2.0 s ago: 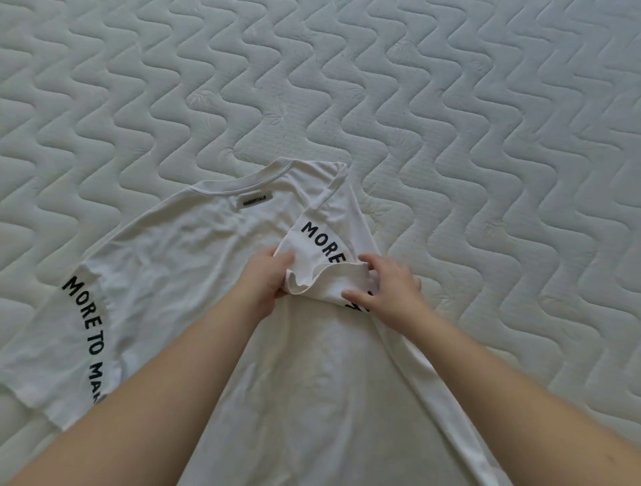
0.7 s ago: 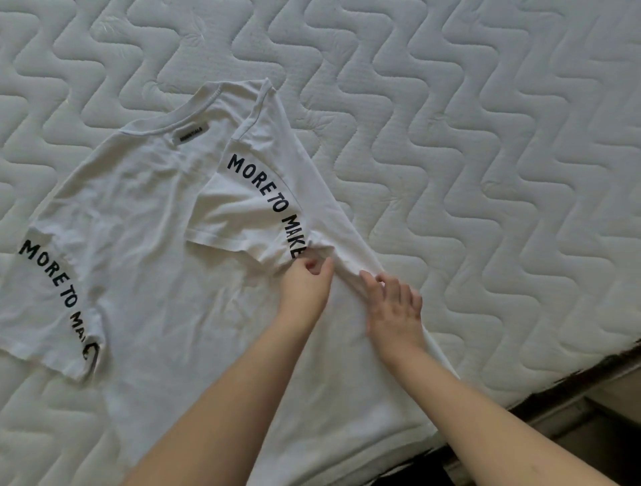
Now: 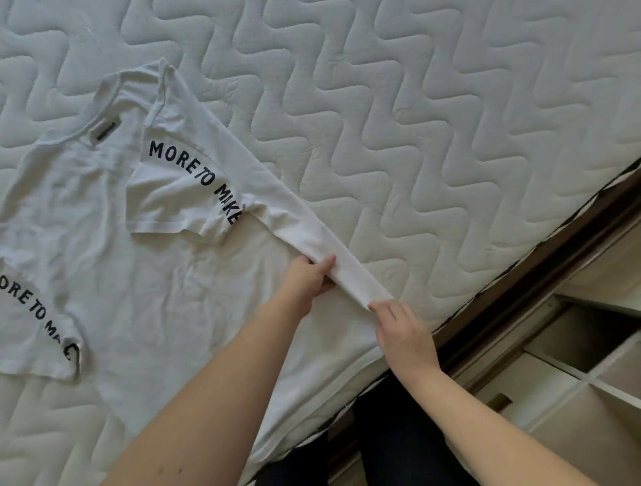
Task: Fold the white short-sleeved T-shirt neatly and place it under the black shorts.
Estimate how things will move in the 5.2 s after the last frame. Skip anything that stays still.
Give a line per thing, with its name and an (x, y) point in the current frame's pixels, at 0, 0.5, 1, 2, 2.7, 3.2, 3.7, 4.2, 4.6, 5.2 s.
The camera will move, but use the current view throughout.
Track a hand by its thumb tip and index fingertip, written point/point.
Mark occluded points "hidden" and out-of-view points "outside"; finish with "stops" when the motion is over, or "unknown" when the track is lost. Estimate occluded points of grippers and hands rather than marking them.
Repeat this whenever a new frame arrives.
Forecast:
white short-sleeved T-shirt: (192, 266) (192, 277) (190, 278) (194, 275) (187, 275) (186, 271) (172, 279) (174, 275) (176, 269) (180, 251)
left hand: (334, 257)/(332, 258) (338, 292)/(335, 295) (334, 319)/(336, 312) (343, 337)/(335, 345) (280, 253)/(279, 256) (268, 251)/(268, 252) (161, 203)/(126, 211) (106, 182)/(106, 188) (114, 167)/(110, 164) (148, 87)/(150, 105)
right hand: (383, 328)/(373, 306) (384, 354)/(397, 316) (387, 338)/(390, 332) (406, 339)/(406, 346) (380, 338)/(381, 347) (371, 341)/(384, 355) (321, 273)/(321, 280) (265, 197)/(255, 186) (241, 176)/(232, 173) (229, 150)/(220, 145)

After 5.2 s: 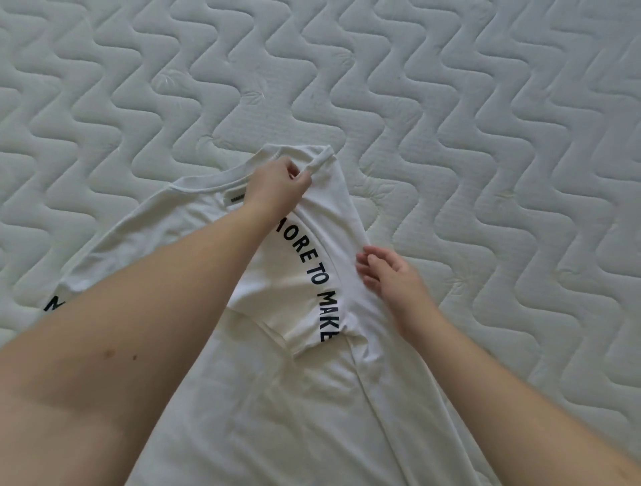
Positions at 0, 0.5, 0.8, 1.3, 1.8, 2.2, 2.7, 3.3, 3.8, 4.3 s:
white short-sleeved T-shirt: (275, 356) (283, 348) (279, 361) (273, 378) (265, 395) (262, 403) (267, 397) (260, 377) (254, 353) (257, 360)
left hand: (308, 169)/(298, 184) (330, 149)/(326, 159) (333, 156)/(320, 139) (317, 354)/(306, 315) (233, 277)/(227, 280) (322, 320)/(325, 302) (320, 321)/(315, 295) (320, 296)/(303, 273) (344, 291)/(335, 255) (346, 289)/(336, 251)
right hand: (368, 259)/(360, 249) (361, 266)/(354, 252) (364, 262)/(354, 252) (364, 314)/(352, 310) (339, 335)/(332, 314) (363, 308)/(339, 306) (348, 304)/(346, 276) (362, 250)/(356, 236) (308, 190)/(314, 159) (334, 178)/(345, 144)

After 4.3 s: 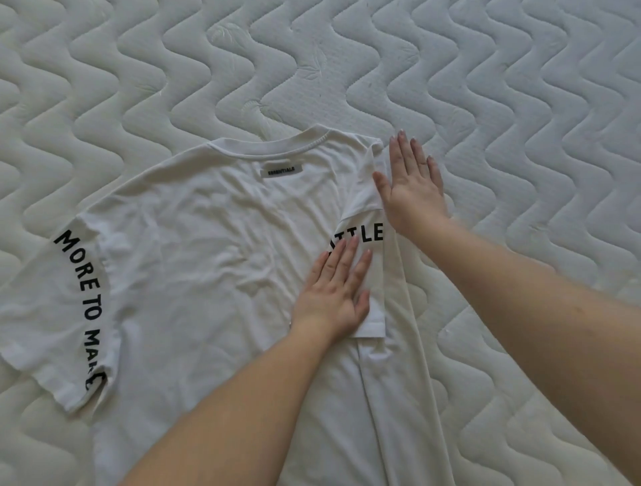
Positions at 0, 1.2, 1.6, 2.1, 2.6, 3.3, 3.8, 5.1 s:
white short-sleeved T-shirt: (265, 336) (249, 367) (252, 359) (248, 357) (295, 333) (293, 320) (300, 319) (298, 324)
left hand: (365, 284)/(364, 244) (51, 365)/(1, 350) (39, 321)/(43, 325) (77, 260)/(86, 242) (134, 246)/(151, 227) (133, 180)/(126, 180) (162, 181)/(144, 174) (162, 169)/(139, 156)
right hand: (380, 171)/(397, 139) (166, 355)/(174, 314) (152, 301)/(166, 273) (183, 264)/(167, 255) (232, 247)/(238, 242) (236, 242)/(216, 256) (262, 251)/(254, 234) (272, 271)/(299, 242)

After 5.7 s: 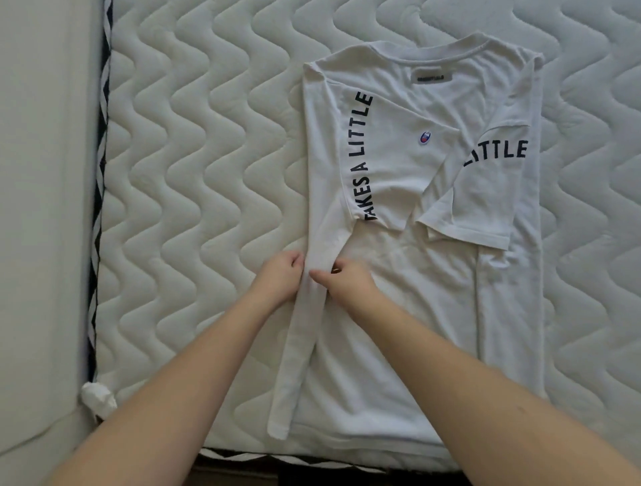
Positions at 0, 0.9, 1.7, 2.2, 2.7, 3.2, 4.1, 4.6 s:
white short-sleeved T-shirt: (419, 235) (420, 256) (421, 252) (420, 247) (422, 250) (421, 246) (423, 238) (421, 228)
left hand: (300, 258)/(302, 275) (295, 363)/(321, 369) (315, 414)/(316, 406) (307, 433)/(307, 437) (326, 317)/(322, 293) (360, 281)/(349, 239) (316, 119)/(307, 86) (318, 76)/(296, 73)
right hand: (312, 273)/(316, 270) (317, 399)/(310, 387) (341, 430)/(353, 428) (347, 420)/(363, 426) (375, 232)/(372, 238) (379, 212)/(384, 217) (379, 141)/(382, 151) (417, 121)/(424, 118)

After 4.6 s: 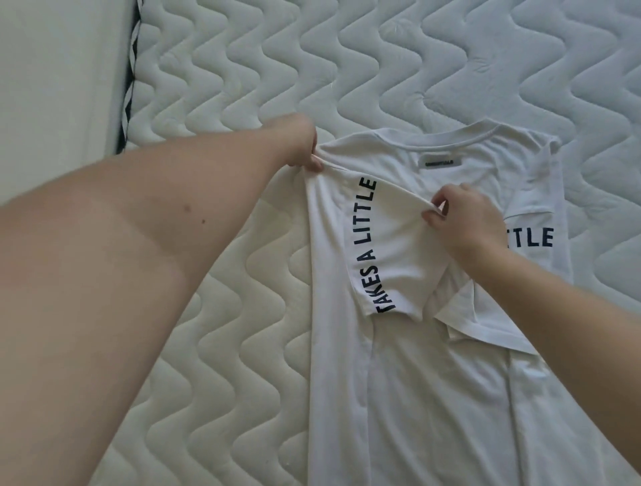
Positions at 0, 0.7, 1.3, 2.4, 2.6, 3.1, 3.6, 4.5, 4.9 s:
white short-sleeved T-shirt: (439, 326) (441, 324) (442, 326) (438, 314) (438, 316) (439, 323) (441, 342) (439, 351) (437, 343)
left hand: (321, 165)/(299, 161) (306, 143)/(302, 146) (305, 165)/(302, 165) (311, 163)/(319, 161) (308, 162)/(321, 166) (353, 236)/(328, 230) (337, 276)/(323, 260) (352, 288)/(337, 249) (372, 297)/(365, 257)
right hand: (427, 210)/(434, 206) (382, 306)/(366, 297) (401, 291)/(390, 268) (416, 293)/(400, 273) (403, 297)/(393, 283) (398, 310)/(409, 270) (431, 306)/(424, 292) (451, 296)/(443, 273) (396, 328)/(408, 286)

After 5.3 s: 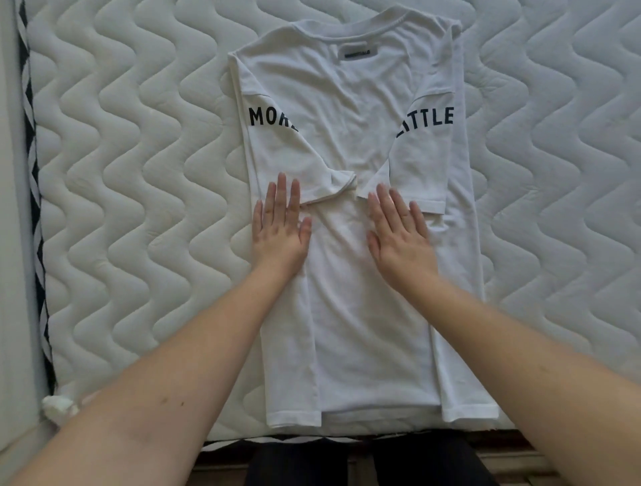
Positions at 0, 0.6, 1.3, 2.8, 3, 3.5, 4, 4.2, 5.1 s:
white short-sleeved T-shirt: (363, 212) (363, 216) (367, 223) (375, 317) (381, 384) outside (363, 296) (356, 251) (355, 228)
left hand: (305, 218)/(289, 183) (324, 375)/(317, 341) (287, 411)/(275, 392) outside outside outside (232, 243)/(251, 240) (249, 176)/(263, 170) (274, 133)/(272, 129)
right hand: (371, 231)/(375, 196) (426, 344)/(429, 315) (473, 402)/(475, 382) outside outside outside (521, 232)/(505, 230) (467, 164)/(461, 164) (427, 127)/(434, 117)

